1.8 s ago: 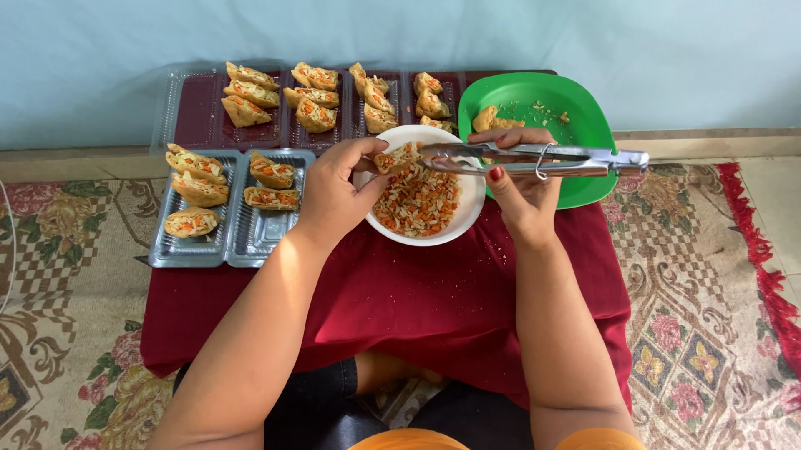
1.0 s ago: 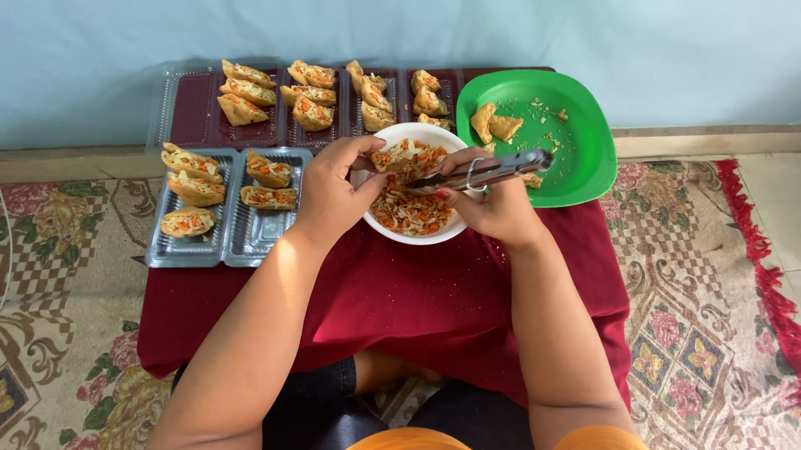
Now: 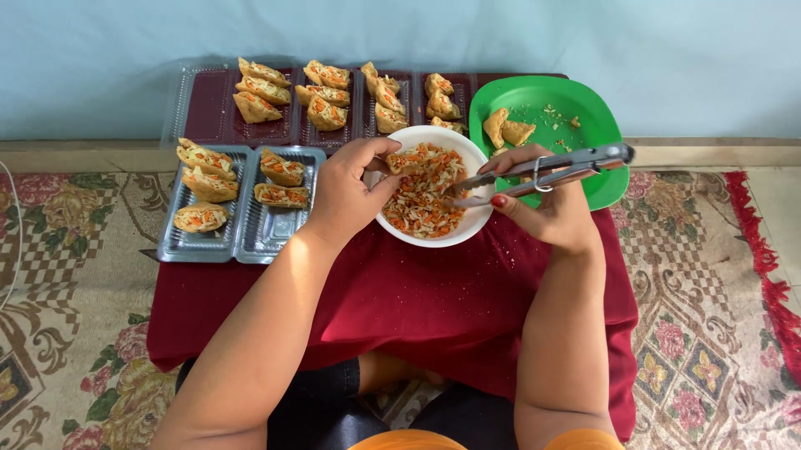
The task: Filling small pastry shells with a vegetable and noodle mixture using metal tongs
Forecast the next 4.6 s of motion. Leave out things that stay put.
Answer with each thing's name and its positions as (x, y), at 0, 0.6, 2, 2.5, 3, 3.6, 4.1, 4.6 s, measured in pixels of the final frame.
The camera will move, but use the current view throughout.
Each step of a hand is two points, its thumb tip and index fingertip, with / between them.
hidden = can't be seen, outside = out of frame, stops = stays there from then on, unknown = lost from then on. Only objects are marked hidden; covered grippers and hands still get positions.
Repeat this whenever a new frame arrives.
metal tongs: (536, 174) (479, 194) (513, 183) (524, 178) (512, 180) (552, 169) (516, 173) (530, 166)
right hand: (484, 197)/(496, 172) (442, 205)/(445, 190) (466, 192)/(487, 160) (482, 183)/(506, 153) (470, 190)/(491, 162) (507, 174)/(528, 146) (468, 185)/(478, 163) (478, 183)/(491, 159)

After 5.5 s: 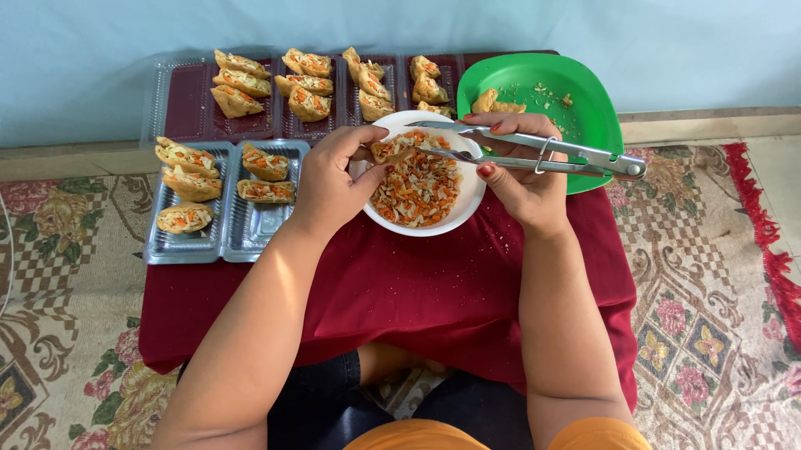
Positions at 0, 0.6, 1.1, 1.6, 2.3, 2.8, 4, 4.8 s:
metal tongs: (526, 151) (489, 176) (528, 144) (515, 151) (528, 152) (523, 156) (514, 160) (505, 179)
fried pastry shell: (394, 149) (386, 150) (391, 148) (390, 150) (389, 147) (390, 150) (389, 152) (381, 161)
left hand: (387, 161)/(385, 132) (385, 162)/(385, 132) (382, 158)/(387, 137) (382, 158)/(387, 141) (384, 161)/(382, 129) (385, 161)/(382, 128) (379, 165)/(381, 125) (370, 172)/(362, 152)
right hand: (479, 164)/(502, 129) (444, 183)/(459, 164) (482, 148)/(507, 120) (465, 160)/(491, 130) (479, 161)/(504, 129) (475, 165)/(503, 135) (469, 168)/(495, 138) (454, 194)/(472, 166)

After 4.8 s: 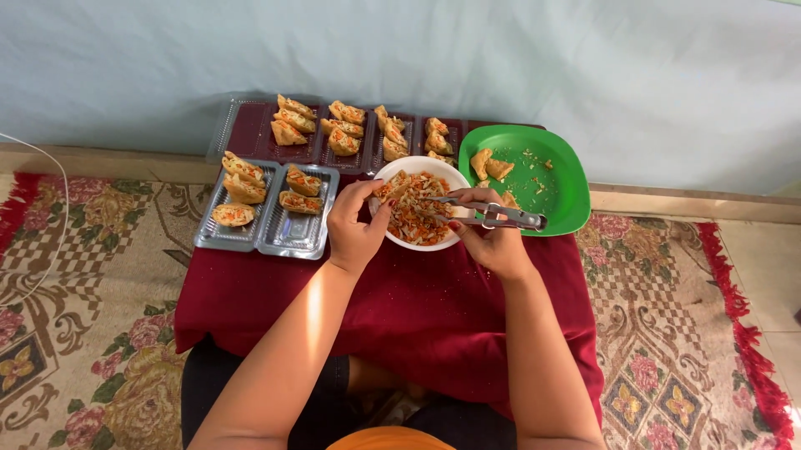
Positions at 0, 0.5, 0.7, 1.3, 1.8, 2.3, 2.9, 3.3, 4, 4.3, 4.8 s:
metal tongs: (486, 214) (488, 189) (469, 220) (494, 149) (480, 182) (462, 188) (514, 161) (507, 161) (515, 156) (489, 173) (518, 158)
right hand: (446, 221)/(462, 201) (456, 202)/(464, 180) (443, 244)/(438, 217) (462, 174)/(465, 149) (448, 206)/(451, 180) (431, 209)/(436, 189) (480, 176)/(499, 155) (473, 176)/(489, 154) (482, 172)/(496, 150) (453, 188)/(462, 167) (486, 167)/(503, 148)

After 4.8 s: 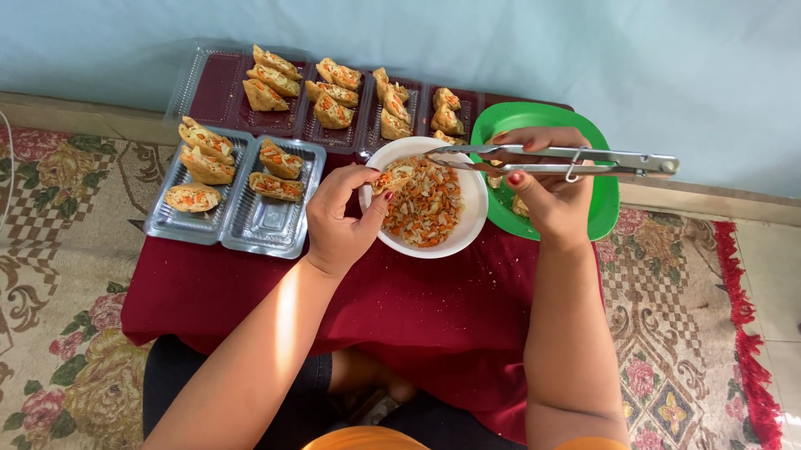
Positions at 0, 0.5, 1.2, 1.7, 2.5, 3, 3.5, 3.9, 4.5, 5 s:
metal tongs: (553, 161) (537, 167) (501, 187) (524, 179) (511, 187) (522, 180) (506, 190) (525, 178) (516, 169) (529, 168)
right hand: (510, 170)/(534, 145) (495, 176)/(518, 150) (461, 204)/(483, 169) (477, 195)/(504, 160) (466, 196)/(488, 169) (476, 189)/(500, 164) (460, 197)/(482, 168) (483, 185)/(505, 162) (473, 179)/(493, 157) (482, 179)/(505, 152)

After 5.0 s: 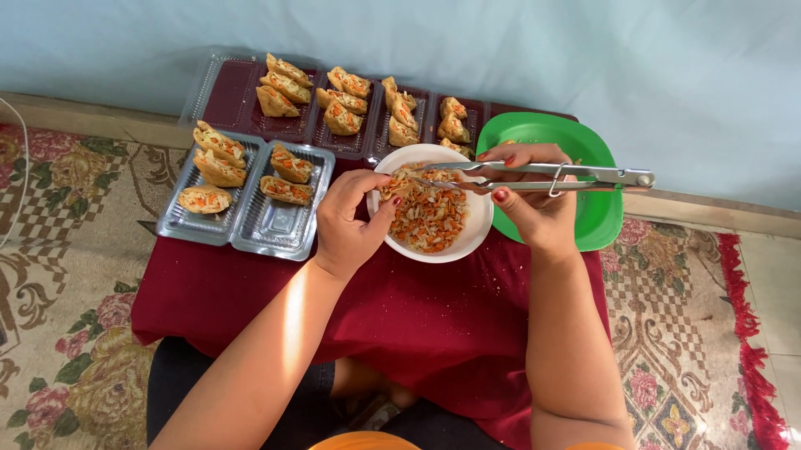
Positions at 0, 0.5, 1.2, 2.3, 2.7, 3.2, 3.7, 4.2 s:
metal tongs: (536, 176) (522, 177) (525, 180) (562, 173) (537, 178) (545, 175) (509, 183) (565, 178)
right hand: (490, 187)/(512, 161) (482, 184)/(502, 161) (482, 191)/(501, 164) (518, 180)/(541, 156) (499, 185)/(521, 163) (500, 191)/(521, 163) (464, 198)/(478, 178) (518, 189)/(543, 166)

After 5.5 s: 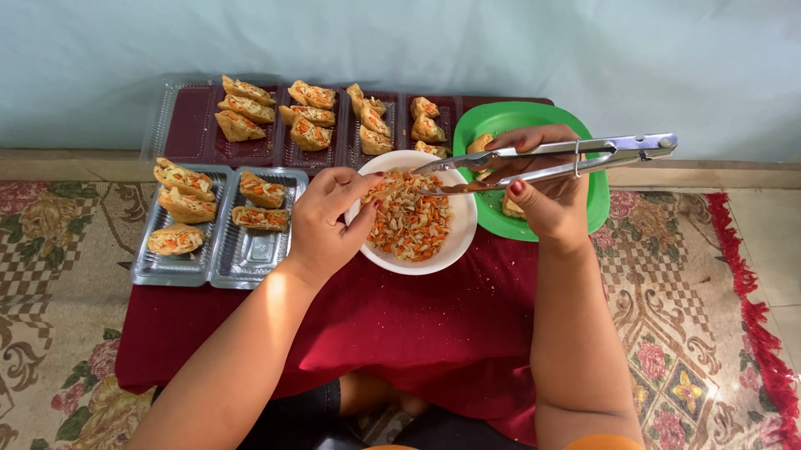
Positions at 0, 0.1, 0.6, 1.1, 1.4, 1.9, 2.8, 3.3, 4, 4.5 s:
metal tongs: (548, 160) (544, 158) (538, 163) (514, 172) (540, 163) (474, 190) (516, 176) (534, 160) (460, 188) (471, 184)
right hand: (512, 183)/(526, 147) (509, 180)/(523, 148) (499, 181)/(514, 150) (468, 188)/(488, 159) (496, 186)/(515, 151) (437, 219)/(443, 190) (477, 192)/(499, 162) (493, 174)/(515, 145) (423, 217)/(430, 187) (434, 209)/(444, 177)

